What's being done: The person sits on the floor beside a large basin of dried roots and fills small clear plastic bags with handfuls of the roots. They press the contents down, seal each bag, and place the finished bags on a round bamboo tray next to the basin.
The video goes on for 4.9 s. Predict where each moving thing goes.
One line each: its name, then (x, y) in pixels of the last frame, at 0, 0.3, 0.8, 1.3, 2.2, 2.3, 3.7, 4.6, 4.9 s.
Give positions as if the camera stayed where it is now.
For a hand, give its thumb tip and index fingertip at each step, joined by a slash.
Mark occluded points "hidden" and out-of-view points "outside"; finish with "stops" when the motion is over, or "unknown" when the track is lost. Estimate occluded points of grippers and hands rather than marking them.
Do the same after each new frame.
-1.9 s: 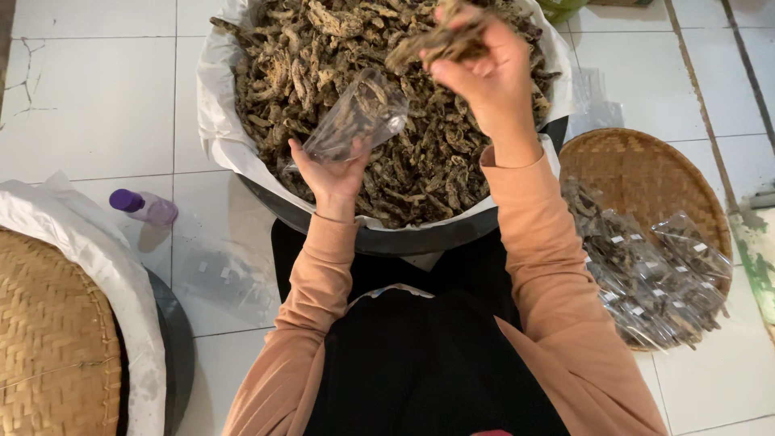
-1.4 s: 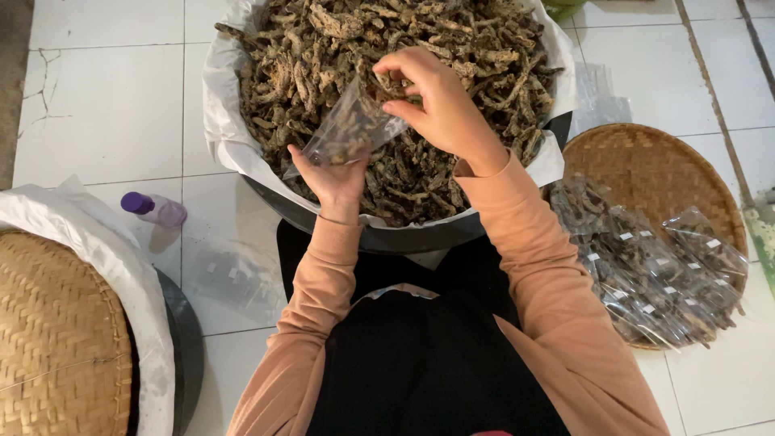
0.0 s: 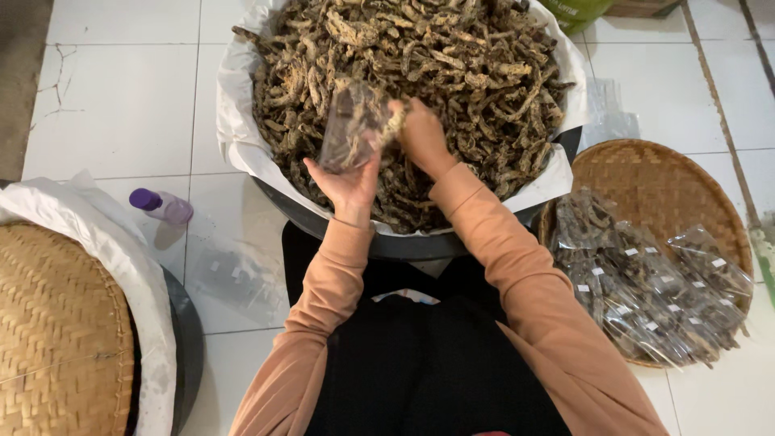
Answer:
clear plastic bag: (355, 125) (369, 120) (374, 134) (376, 129) (362, 141) (362, 139) (357, 136) (330, 133) (328, 136)
handful of dried roots: (392, 124) (477, 65) (404, 124) hidden hidden hidden hidden hidden hidden
dried root piece: hidden hidden hidden hidden (446, 171) (437, 190) hidden hidden hidden
handful of dried roots: hidden hidden hidden hidden hidden hidden hidden (449, 105) (504, 108)
left hand: (305, 160)/(337, 127) (312, 155)/(347, 122) (319, 150)/(360, 119) (317, 157)/(347, 126) (313, 129)/(334, 114) (321, 121)/(337, 107) (304, 137)/(329, 117) (282, 148)/(296, 128) (280, 152)/(296, 132)
right hand: (393, 122)/(389, 102) (475, 46)/(493, 32) (394, 121)/(399, 103) (452, 119)/(460, 105) (442, 193)/(453, 164) (446, 203)/(451, 186) (414, 187)/(412, 138) (460, 116)/(467, 87) (501, 108)/(508, 87)

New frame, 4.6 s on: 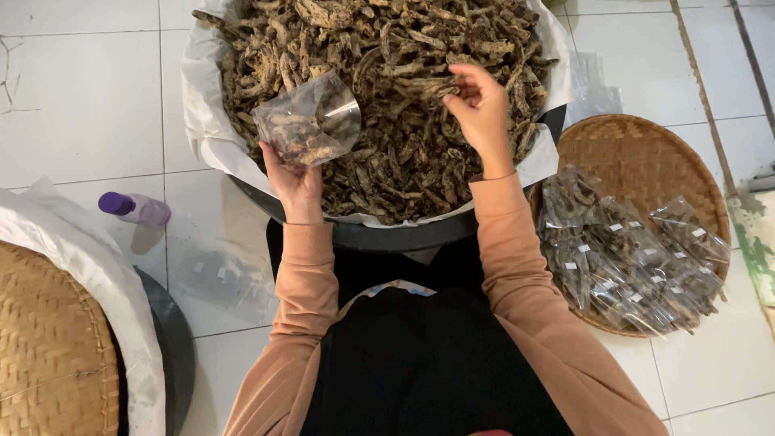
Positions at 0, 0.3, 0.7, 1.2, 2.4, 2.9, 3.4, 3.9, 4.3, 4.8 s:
clear plastic bag: (309, 121) (307, 125) (298, 127) (290, 129) (343, 121) (343, 130) (324, 128) (358, 130) (319, 127) (340, 127)
handful of dried roots: (430, 87) (487, 88) (409, 107) hidden hidden hidden hidden hidden hidden hidden
handful of dried roots: hidden hidden hidden hidden (393, 120) (359, 125) hidden hidden hidden hidden
dried root piece: hidden hidden hidden hidden hidden hidden (405, 80) (385, 119) hidden hidden
dried root piece: hidden hidden hidden hidden hidden hidden hidden hidden (391, 79) (406, 132)
left hand: (259, 140)/(272, 118) (257, 144)/(272, 122) (249, 147)/(264, 126) (240, 147)/(256, 127) (290, 143)/(310, 117) (299, 139)/(322, 118) (281, 138)/(298, 118) (329, 133)/(346, 121) (279, 134)/(298, 118) (309, 133)/(328, 118)
right hand: (442, 98)/(448, 67) (483, 88)/(490, 66) (419, 115)/(416, 97) (320, 177)/(318, 133) (414, 142)/(406, 99) (376, 141)/(369, 125) (423, 103)/(416, 76) (399, 144)/(408, 136) (396, 94)/(386, 81) (399, 130)/(410, 128)

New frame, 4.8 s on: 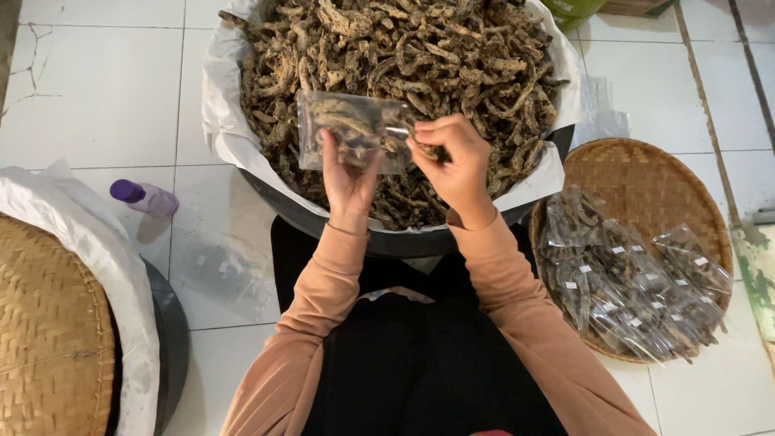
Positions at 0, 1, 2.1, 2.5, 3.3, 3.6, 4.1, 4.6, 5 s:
clear plastic bag: (352, 132) (618, 229) (615, 214) stops
clear plastic bag: hidden hidden hidden hidden (229, 220) (213, 149) (372, 114) (393, 132) (350, 139)
left hand: (321, 136)/(340, 123) (225, 154)/(208, 140) (243, 242)/(192, 227) (256, 207)/(207, 201) (199, 187)/(203, 185) (231, 171)/(219, 166) (344, 137)/(333, 155) (408, 167)/(379, 139) (395, 199)/(395, 173)
right hand: (409, 138)/(421, 137) (606, 219)/(639, 206) (470, 167)/(460, 153) (459, 180)/(456, 174) (458, 185)/(447, 159) (427, 166)/(433, 138) (407, 214)/(396, 204) (435, 191)/(451, 146) (402, 194)/(402, 149)

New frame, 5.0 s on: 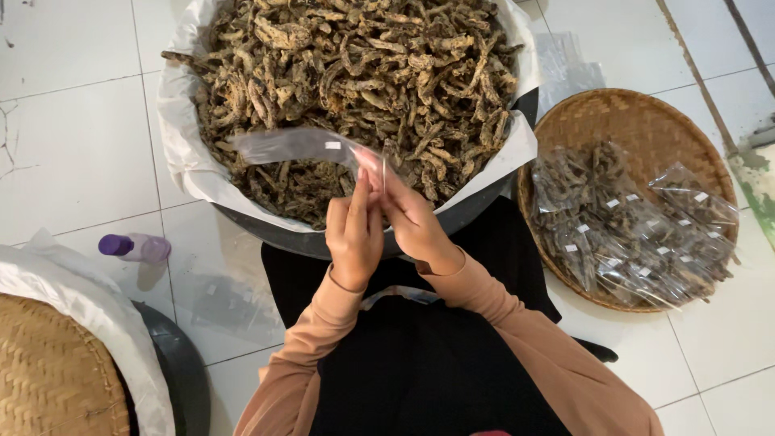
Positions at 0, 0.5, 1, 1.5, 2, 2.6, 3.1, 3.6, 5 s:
clear plastic bag: (312, 153) (299, 183) (304, 161) (339, 149) (346, 142) (348, 149) (331, 148) (340, 151) (345, 150)
handful of dried roots: hidden hidden hidden (450, 136) (450, 99) (393, 130) (344, 147) (347, 154) hidden
left hand: (372, 201)/(363, 177) (335, 211)/(275, 160) (225, 164)/(219, 158) (277, 160)/(303, 155) (285, 161)/(319, 145) (288, 163)/(327, 145) (261, 173)/(304, 145) (268, 175)/(309, 152) (278, 172)/(317, 153)
right hand: (376, 194)/(366, 151) (324, 238)/(304, 203) (406, 163)/(405, 114) (447, 167)/(433, 143) (447, 119)/(454, 75) (409, 149)/(381, 104) (416, 114)/(425, 96) (429, 208)/(409, 152) (435, 94)/(437, 69)

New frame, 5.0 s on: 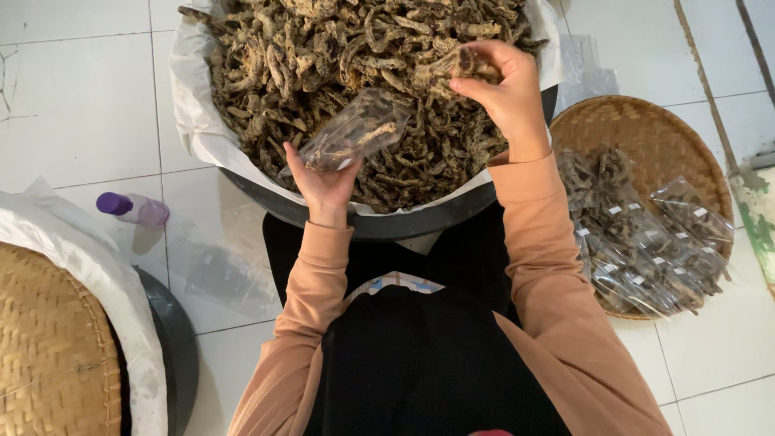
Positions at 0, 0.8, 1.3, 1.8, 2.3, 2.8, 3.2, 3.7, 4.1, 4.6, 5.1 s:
clear plastic bag: (355, 131) (345, 134) (354, 137) (304, 139) (318, 140) (332, 128) (361, 132) (367, 123) (358, 144) (347, 115) (345, 119)
handful of dried roots: hidden (382, 171) (400, 123) hidden hidden hidden hidden hidden hidden hidden hidden
handful of dried roots: hidden hidden hidden hidden hidden (441, 127) (436, 147) (389, 119) (372, 157) hidden hidden
left hand: (285, 146)/(326, 131) (276, 150)/(315, 132) (293, 144)/(336, 129) (250, 156)/(281, 118) (255, 156)/(292, 122) (270, 149)/(306, 122) (309, 138)/(348, 118) (313, 145)/(344, 122) (301, 129)/(320, 108) (303, 125)/(319, 108) (312, 118)/(336, 107)
right hand: (455, 80)/(460, 55) (397, 188)/(381, 172) (411, 138)/(396, 114) (391, 112)/(380, 90) (377, 168)/(369, 128) (424, 112)/(418, 88) (392, 142)/(368, 112) (395, 132)/(380, 90) (402, 177)/(400, 175) (397, 146)/(398, 136) (375, 149)/(373, 147)

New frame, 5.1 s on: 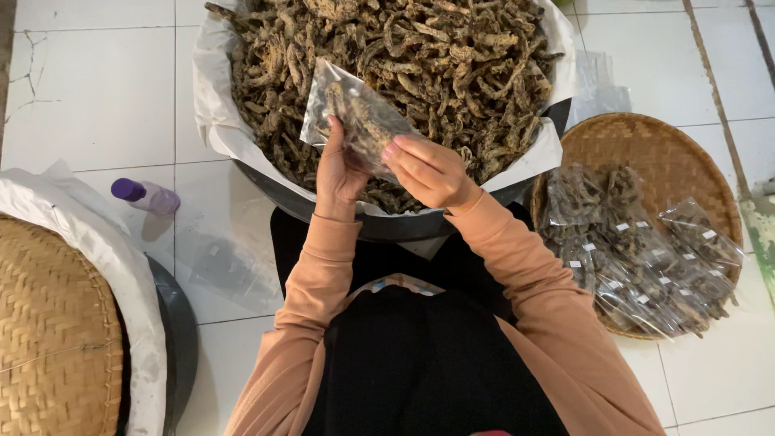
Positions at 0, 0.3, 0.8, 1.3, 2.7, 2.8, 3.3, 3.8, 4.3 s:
clear plastic bag: (360, 120) (355, 123) (317, 127) (324, 129) (626, 169) (604, 187) stops
dried root piece: hidden hidden (386, 127) (405, 148) hidden hidden hidden hidden hidden
left hand: (326, 118)/(351, 108) (312, 126)/(341, 112) (291, 126)/(308, 112) (286, 133)/(309, 111) (364, 141)/(348, 120) (350, 146)/(336, 130) (366, 161)/(362, 152) (202, 208)/(190, 203) (273, 252)/(210, 259)
right hand: (387, 151)/(385, 148) (387, 159)/(371, 142) (391, 147)/(387, 136) (411, 159)/(407, 143) (603, 171)/(640, 154) (594, 181)/(612, 168) (459, 182)/(450, 180) (470, 117)/(466, 112) (449, 156)/(449, 145)

